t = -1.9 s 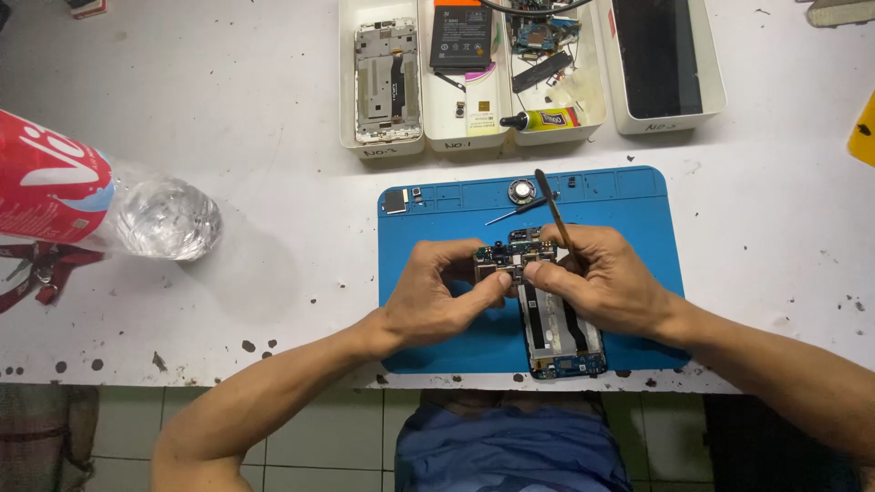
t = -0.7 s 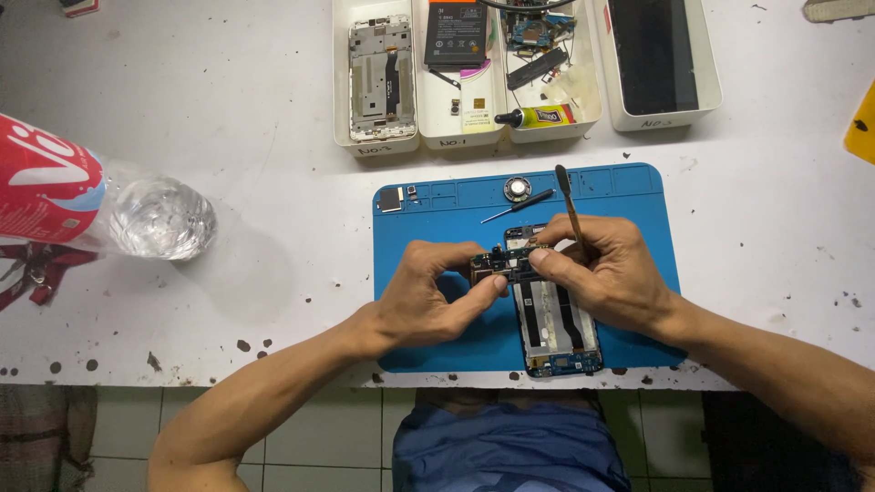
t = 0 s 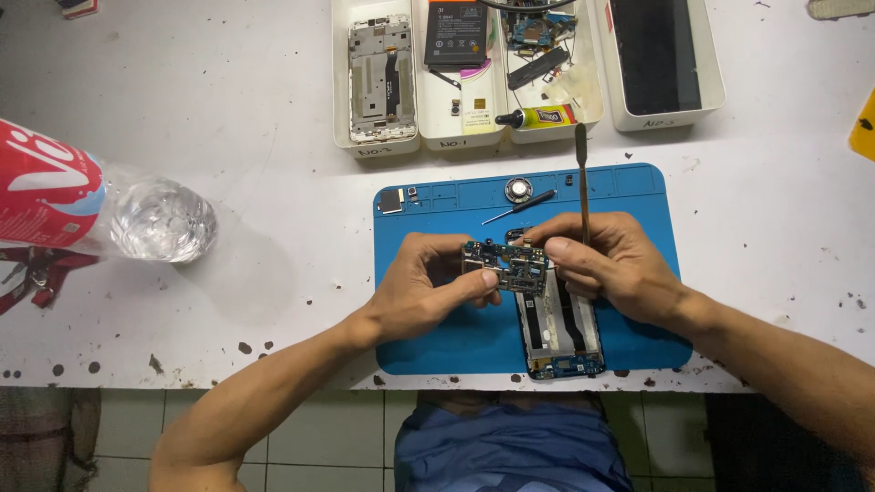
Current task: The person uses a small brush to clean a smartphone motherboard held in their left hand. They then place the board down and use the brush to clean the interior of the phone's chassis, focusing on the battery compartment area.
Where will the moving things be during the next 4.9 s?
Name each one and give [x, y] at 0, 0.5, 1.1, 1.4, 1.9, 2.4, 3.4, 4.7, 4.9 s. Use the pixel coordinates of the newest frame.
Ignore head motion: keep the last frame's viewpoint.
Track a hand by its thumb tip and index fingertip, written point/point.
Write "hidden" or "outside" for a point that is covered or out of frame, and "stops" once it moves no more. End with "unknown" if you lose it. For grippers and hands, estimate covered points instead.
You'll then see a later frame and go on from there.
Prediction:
smartphone motherboard: [505, 265] [508, 268] [507, 247] [506, 247] [509, 248] [511, 255] [492, 261] [486, 264] [485, 263]
gold metal spudger tool: [585, 219] [592, 238] [560, 299] [576, 269] [602, 221] [594, 224] [679, 190] [641, 213] [641, 215]
left hand: [499, 276]/[496, 291] [489, 265]/[507, 266] [497, 284]/[503, 216] [494, 278]/[500, 214] [500, 277]/[504, 212] [489, 260]/[504, 227] [493, 263]/[503, 230] [493, 265]/[493, 251] [495, 263]/[502, 244]
right hand: [551, 244]/[522, 242] [536, 266]/[530, 266] [534, 266]/[526, 262] [553, 247]/[549, 231] [546, 246]/[535, 222] [550, 247]/[537, 234] [633, 201]/[569, 219] [579, 231]/[544, 227] [575, 231]/[541, 232]

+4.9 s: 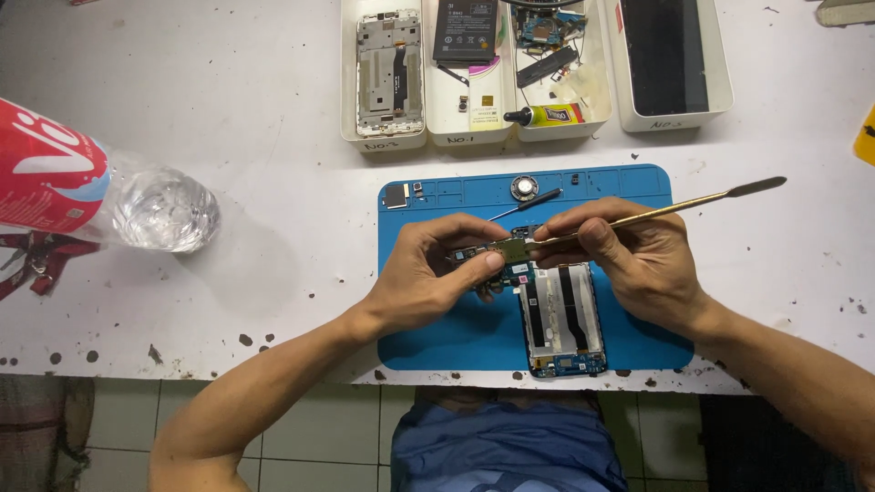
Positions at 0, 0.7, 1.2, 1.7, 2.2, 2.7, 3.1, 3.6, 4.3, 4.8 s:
smartphone motherboard: [491, 260] [491, 266] [488, 271] [481, 277] [486, 282] [484, 274] [479, 267] [476, 261] [498, 246] [512, 256]
gold metal spudger tool: [649, 215] [647, 230] [641, 243] [631, 244] [639, 234] [642, 244] [634, 251] [640, 257] [612, 234] [586, 235]
left hand: [502, 260]/[509, 241] [500, 266]/[516, 240] [504, 265]/[516, 252] [503, 265]/[514, 259] [504, 258]/[516, 252] [500, 248]/[516, 241] [505, 265]/[514, 248] [508, 266]/[517, 251] [503, 260]/[497, 230] [502, 261]/[514, 244]
right hand: [583, 229]/[549, 230] [567, 238]/[545, 238] [548, 251]/[534, 247] [543, 252]/[529, 250] [548, 246]/[528, 245] [557, 250]/[535, 254] [547, 259]/[532, 255] [547, 261]/[532, 260] [542, 263]/[537, 229] [535, 262]/[528, 247]

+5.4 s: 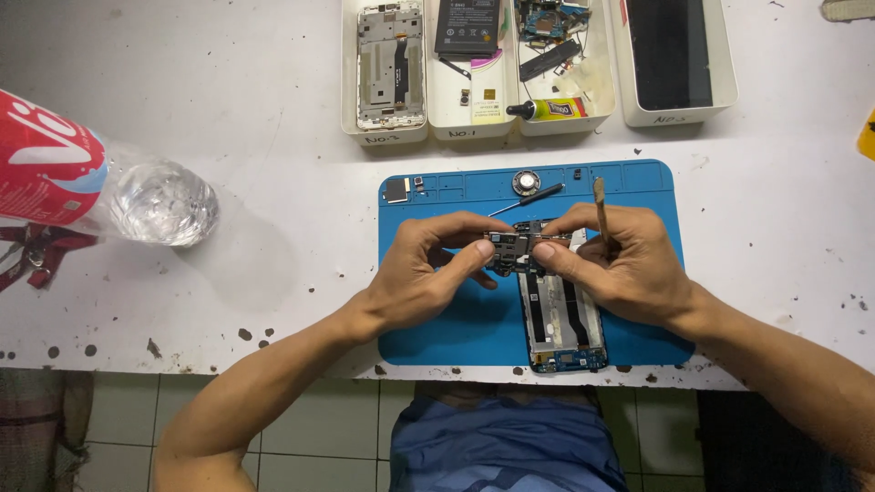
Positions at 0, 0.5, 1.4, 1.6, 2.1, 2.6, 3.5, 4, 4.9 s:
gold metal spudger tool: [604, 230] [594, 235] [612, 278] [618, 283] [622, 291] [625, 329] [593, 335] [589, 341] [624, 225]
left hand: [489, 244]/[515, 226] [488, 240]/[509, 230] [496, 258]/[510, 246] [501, 262]/[507, 248] [496, 256]/[487, 250] [473, 231]/[493, 205] [479, 243]/[483, 205] [484, 242]/[486, 208] [498, 249]/[499, 214]
right hand: [540, 247]/[535, 237] [536, 255]/[530, 246] [543, 253]/[535, 246] [546, 255]/[538, 243] [558, 254]/[548, 239] [575, 251]/[552, 255] [573, 266]/[541, 272] [570, 268]/[538, 275] [554, 244]/[547, 226]

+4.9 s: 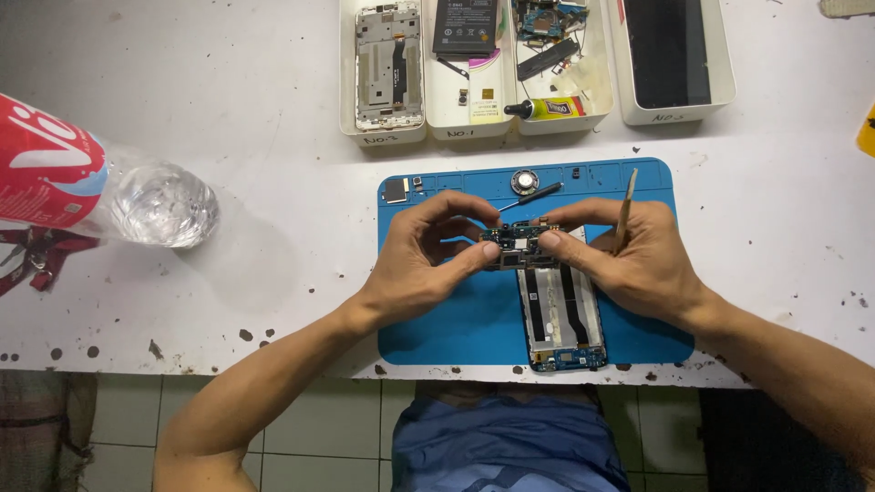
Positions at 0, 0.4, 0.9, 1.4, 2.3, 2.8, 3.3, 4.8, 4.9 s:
smartphone motherboard: [521, 245] [516, 246] [519, 238] [526, 238] [525, 243] [526, 240] [520, 243] [517, 225] [519, 224]
gold metal spudger tool: [623, 221] [588, 221] [622, 210] [636, 204] [635, 207] [632, 202] [690, 138] [667, 293] [652, 298]
left hand: [497, 247]/[498, 211] [497, 248]/[500, 206] [486, 232]/[490, 196] [454, 182]/[474, 186] [495, 268]/[503, 211] [491, 262]/[503, 210] [487, 247]/[503, 220] [496, 252]/[500, 199] [498, 254]/[501, 201]
right hand: [554, 241]/[547, 223] [549, 241]/[535, 231] [552, 234]/[547, 229] [561, 228]/[556, 226] [553, 228]/[548, 228] [558, 228]/[553, 228] [671, 161]/[610, 172] [579, 281]/[571, 261] [573, 289]/[567, 266]

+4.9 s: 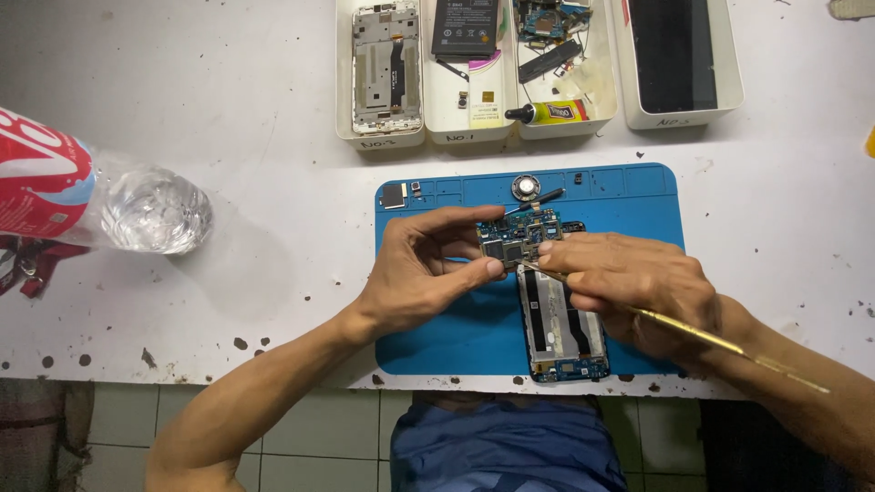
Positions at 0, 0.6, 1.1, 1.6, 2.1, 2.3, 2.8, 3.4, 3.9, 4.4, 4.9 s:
gold metal spudger tool: [659, 318] [627, 371] [606, 386] [679, 310] [661, 311] [665, 305] [695, 229] [692, 231] [681, 280] [686, 266] [680, 260]
left hand: [499, 267]/[503, 213] [503, 276]/[500, 206] [501, 268]/[494, 205] [503, 271]/[498, 207] [507, 290]/[507, 215] [510, 293]/[510, 216] [510, 295]/[512, 220] [504, 293]/[510, 216] [505, 288]/[507, 216] [502, 286]/[510, 225] [500, 280]/[508, 226]
right hand: [577, 306]/[572, 283] [555, 329]/[565, 307] [546, 329]/[560, 322] [594, 299]/[580, 280] [579, 309]/[560, 284] [581, 306]/[564, 282] [656, 239]/[635, 230] [640, 242]/[624, 228] [611, 282]/[589, 265] [630, 273]/[603, 261] [629, 268]/[606, 255]

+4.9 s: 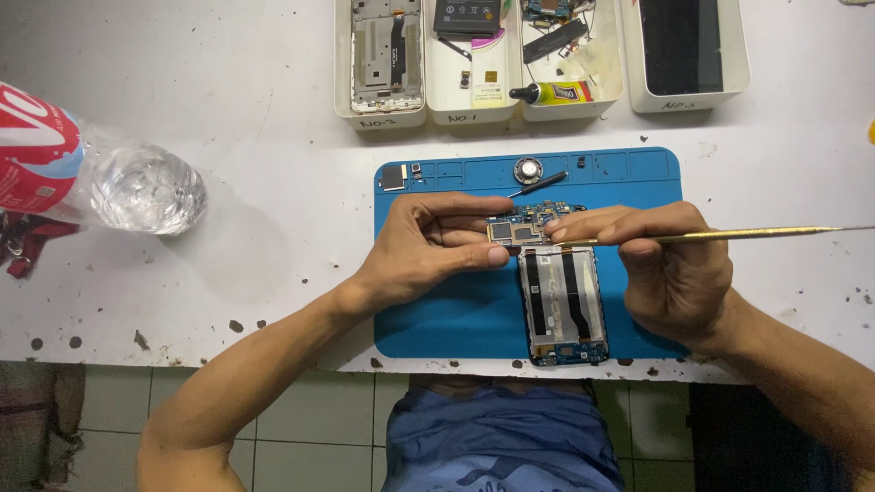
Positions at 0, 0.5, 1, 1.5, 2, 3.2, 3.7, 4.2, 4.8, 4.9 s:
smartphone motherboard: [529, 227] [530, 228] [514, 220] [511, 219] [505, 224] [497, 232] stops
gold metal spudger tool: [686, 238] [694, 206] [715, 189] [698, 165] [693, 182] [685, 204] [688, 202] [687, 207] [666, 170] [667, 169]
left hand: [502, 260]/[509, 206] [500, 255]/[514, 211] [488, 232]/[491, 200] [485, 230]/[486, 200] [490, 233]/[503, 196] [503, 237]/[508, 213] [506, 238]/[508, 212] [505, 242]/[507, 216] stops
right hand: [635, 246]/[611, 233] [655, 217]/[631, 210] [696, 200]/[667, 187] [661, 179]/[669, 156] [597, 213]/[638, 174] [589, 227]/[613, 190] [595, 225]/[628, 188] [583, 229]/[608, 207] [585, 212]/[601, 196] [585, 212]/[601, 196]

